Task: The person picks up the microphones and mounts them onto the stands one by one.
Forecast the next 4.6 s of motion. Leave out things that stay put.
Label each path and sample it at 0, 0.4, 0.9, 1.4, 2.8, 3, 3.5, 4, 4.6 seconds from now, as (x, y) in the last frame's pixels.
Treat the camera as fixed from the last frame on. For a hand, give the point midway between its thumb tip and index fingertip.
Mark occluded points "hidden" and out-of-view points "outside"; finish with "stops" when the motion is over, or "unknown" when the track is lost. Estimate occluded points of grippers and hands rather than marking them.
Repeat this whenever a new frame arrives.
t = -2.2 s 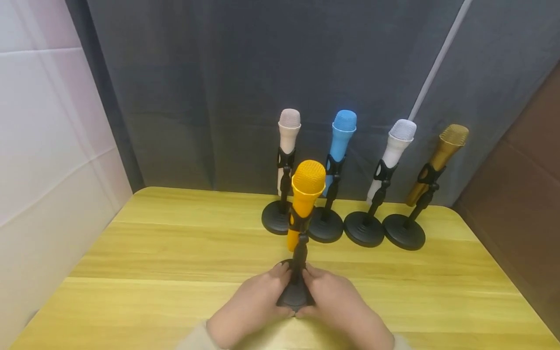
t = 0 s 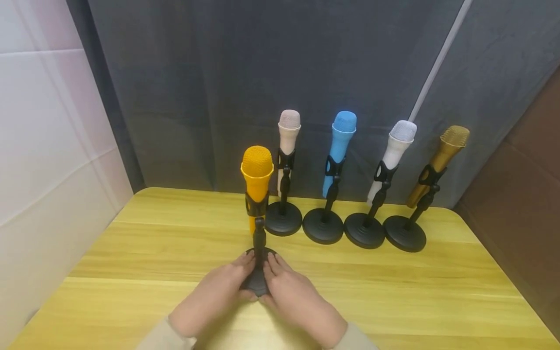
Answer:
black stand with yellow microphone: (259, 222) (251, 215) (246, 206) (243, 198) (238, 182) (238, 179) (237, 176) (238, 173) hidden
left hand: (246, 275) (239, 270) (235, 261) (231, 251) (228, 230) (228, 229) (227, 223) (227, 221) unknown
right hand: (251, 279) (244, 270) (240, 261) (237, 253) (232, 233) (232, 230) (231, 226) (231, 221) unknown

